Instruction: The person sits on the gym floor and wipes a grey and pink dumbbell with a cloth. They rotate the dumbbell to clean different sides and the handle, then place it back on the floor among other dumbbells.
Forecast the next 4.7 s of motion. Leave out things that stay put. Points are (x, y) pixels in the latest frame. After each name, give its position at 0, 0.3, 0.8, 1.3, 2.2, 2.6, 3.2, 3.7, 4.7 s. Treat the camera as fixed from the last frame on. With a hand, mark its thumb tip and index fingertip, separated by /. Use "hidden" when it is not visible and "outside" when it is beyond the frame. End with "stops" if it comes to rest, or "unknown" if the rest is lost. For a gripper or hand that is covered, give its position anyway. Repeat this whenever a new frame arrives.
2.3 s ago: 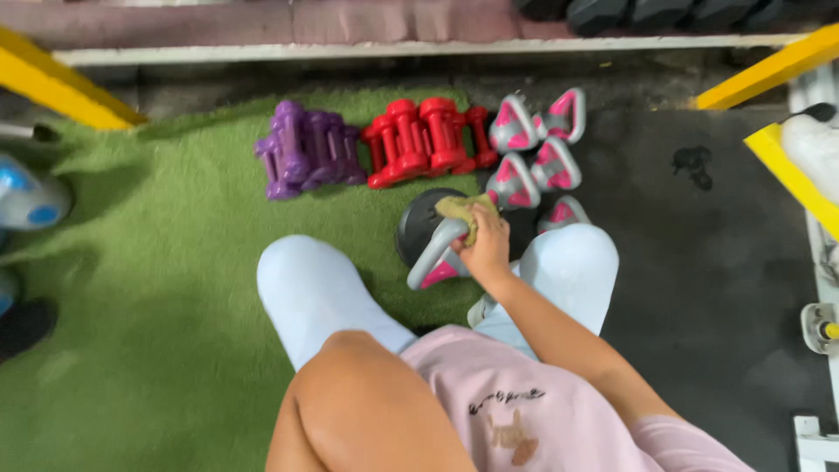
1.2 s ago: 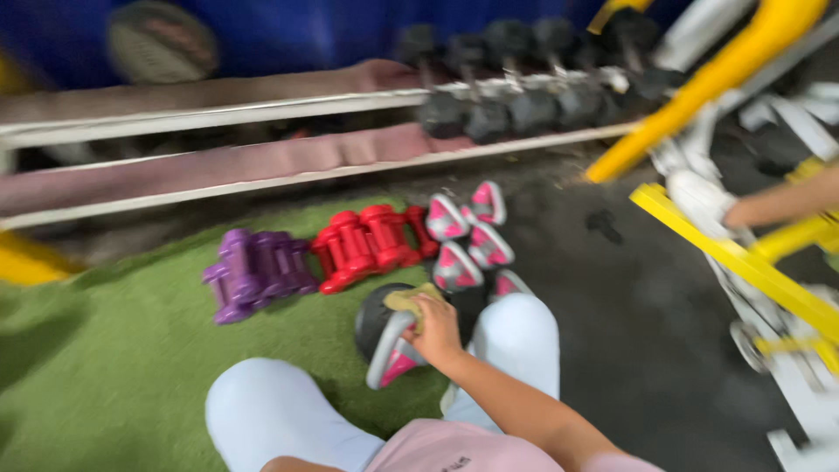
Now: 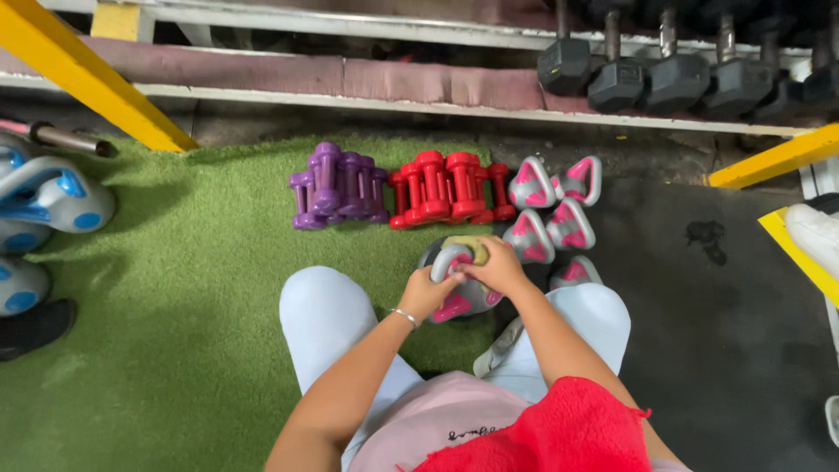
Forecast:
grey and pink kettlebell: (459, 286) (455, 282) (455, 282) (455, 293) (458, 275) (448, 275) (463, 285) (456, 303) (456, 285)
olive green cloth: (467, 248) (469, 241) (476, 251) (437, 253) (481, 241) (472, 251) (494, 250) (459, 268) (457, 264)
left hand: (462, 277)/(449, 281) (455, 279)/(443, 270) (453, 273)/(440, 267) (448, 281)/(443, 275) (443, 267)/(434, 263) (444, 274)/(437, 268) (456, 281)/(447, 272) (457, 302)/(465, 292) (450, 281)/(453, 247)
right hand: (454, 267)/(469, 241) (464, 249)/(463, 241) (466, 267)/(480, 245) (433, 260)/(438, 252) (474, 236)/(480, 244) (464, 262)/(466, 250) (491, 254)/(498, 267) (443, 304)/(444, 277) (476, 275)/(445, 261)

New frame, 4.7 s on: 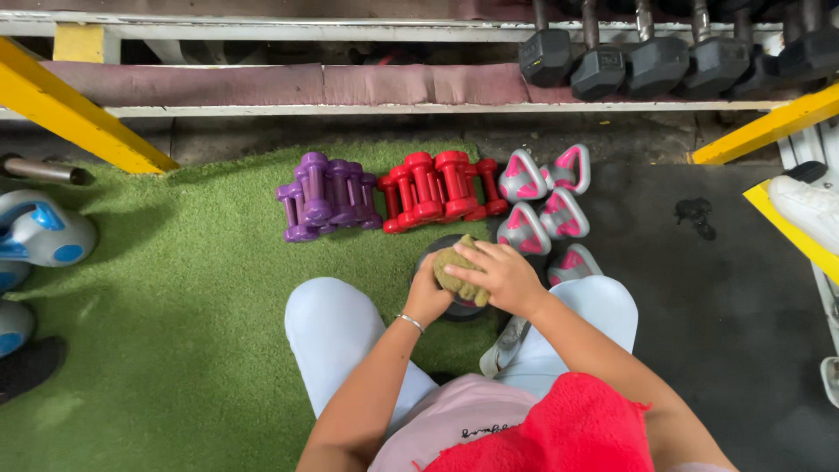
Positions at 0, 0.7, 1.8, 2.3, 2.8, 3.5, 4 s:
grey and pink kettlebell: (459, 291) (473, 299) (480, 280) (480, 281) (481, 270) (488, 272) (480, 267)
olive green cloth: (459, 270) (480, 273) (505, 251) (501, 248) (514, 292) (492, 260) (477, 239)
left hand: (452, 287)/(453, 253) (483, 311)/(484, 277) (479, 306)/(477, 290) (480, 305)/(477, 288) (510, 292)/(510, 261) (509, 282)/(513, 255) (503, 275)/(500, 251)
right hand: (479, 280)/(447, 269) (476, 316)/(447, 287) (515, 275)/(498, 246) (507, 273)/(496, 245) (475, 333)/(480, 298) (452, 325)/(461, 289) (449, 321)/(458, 284)

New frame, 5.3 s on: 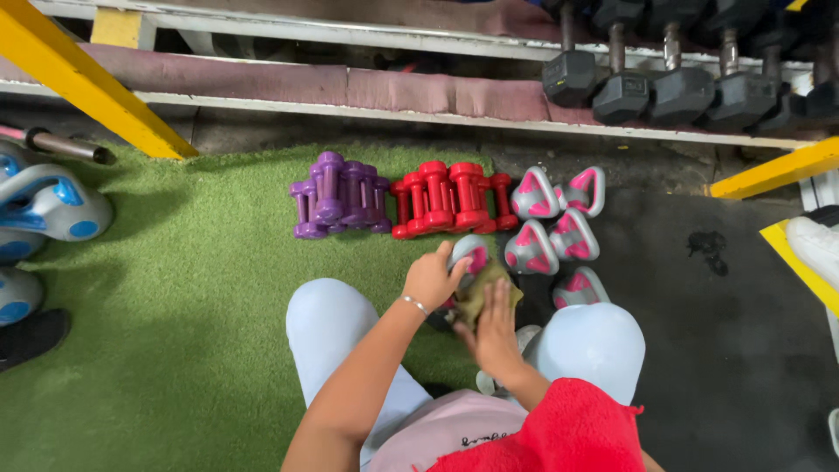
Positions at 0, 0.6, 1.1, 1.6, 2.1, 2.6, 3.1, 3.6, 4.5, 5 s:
grey and pink kettlebell: (467, 269) (462, 300) (466, 287) (470, 291) (462, 291) (469, 295) (473, 293) (471, 290) (468, 277) (481, 280)
olive green cloth: (488, 291) (460, 254) (491, 294) (483, 274) (474, 268) (488, 282) (500, 285) (507, 292) (483, 302) (461, 247)
left hand: (469, 263)/(454, 253) (450, 294)/(445, 286) (449, 297)/(447, 281) (454, 297)/(453, 279) (452, 297)/(447, 280) (465, 301)/(461, 277) (478, 310)/(468, 290) (485, 308)/(472, 288) (468, 278)/(461, 260) (482, 283)/(480, 258)
right hand: (459, 321)/(486, 285) (442, 265)/(447, 252) (497, 283)/(499, 283) (500, 259)/(491, 258) (481, 264)/(473, 247) (501, 268)/(496, 273) (514, 258)/(510, 267) (522, 271)/(519, 278) (467, 353)/(467, 304) (427, 309)/(433, 294)

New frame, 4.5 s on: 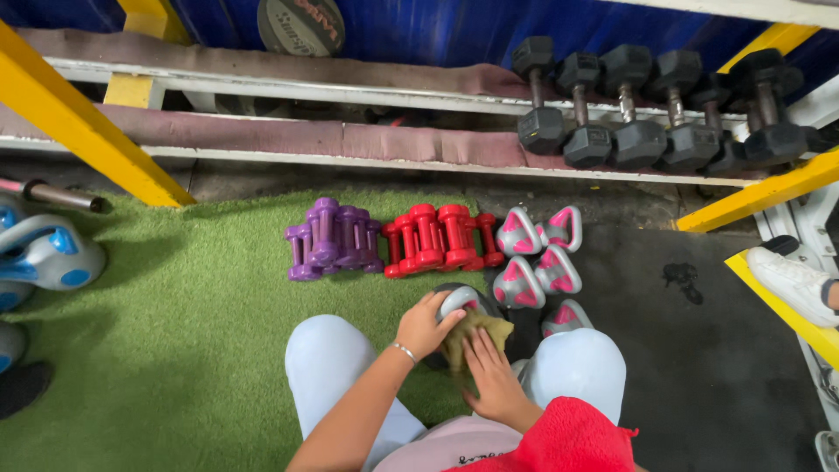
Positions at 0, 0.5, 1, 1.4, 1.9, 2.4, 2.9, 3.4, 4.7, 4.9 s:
grey and pink kettlebell: (463, 312) (475, 314) (477, 314) (478, 315) (453, 305) (446, 312) (460, 323) (446, 312) stops
olive green cloth: (477, 336) (454, 283) (440, 359) (445, 353) (476, 323) (481, 298) (502, 325) (471, 302) (485, 318) (484, 323)
left hand: (463, 313)/(455, 297) (476, 317)/(472, 293) (478, 314)/(474, 293) (476, 315)/(472, 294) (456, 302)/(443, 299) (444, 291)/(431, 296) (460, 315)/(448, 314) (454, 295)/(434, 298) (429, 288)/(420, 301) (428, 287)/(418, 298)
right hand: (465, 387)/(462, 338) (425, 344)/(430, 330) (444, 346)/(436, 324) (441, 349)/(438, 328) (463, 349)/(479, 313) (478, 284)/(483, 286) (498, 313)/(507, 318) (460, 291)/(472, 281) (487, 330)/(487, 310) (489, 332)/(487, 317)

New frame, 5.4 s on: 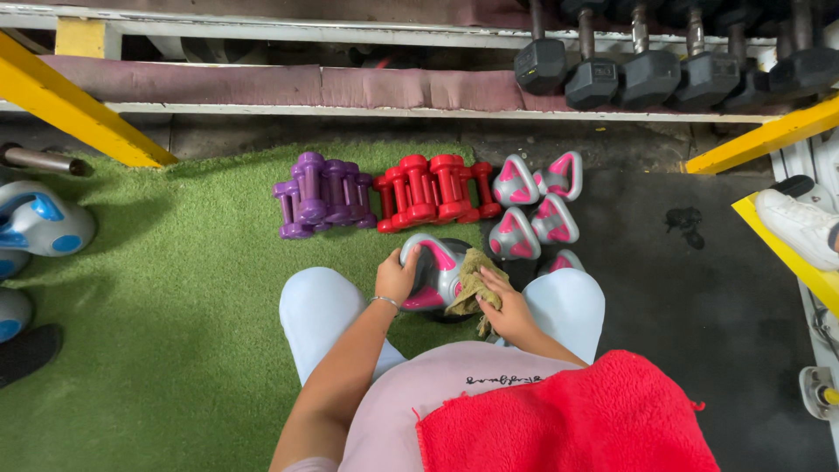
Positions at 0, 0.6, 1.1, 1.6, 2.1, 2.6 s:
olive green cloth: (475, 283) (473, 282) (472, 281) (458, 257) (472, 263) (463, 257)
right hand: (477, 295)/(476, 275) (478, 297)/(474, 274) (477, 296)/(474, 271) (429, 275)/(446, 236) (454, 278)/(472, 254) (454, 245)/(462, 239)

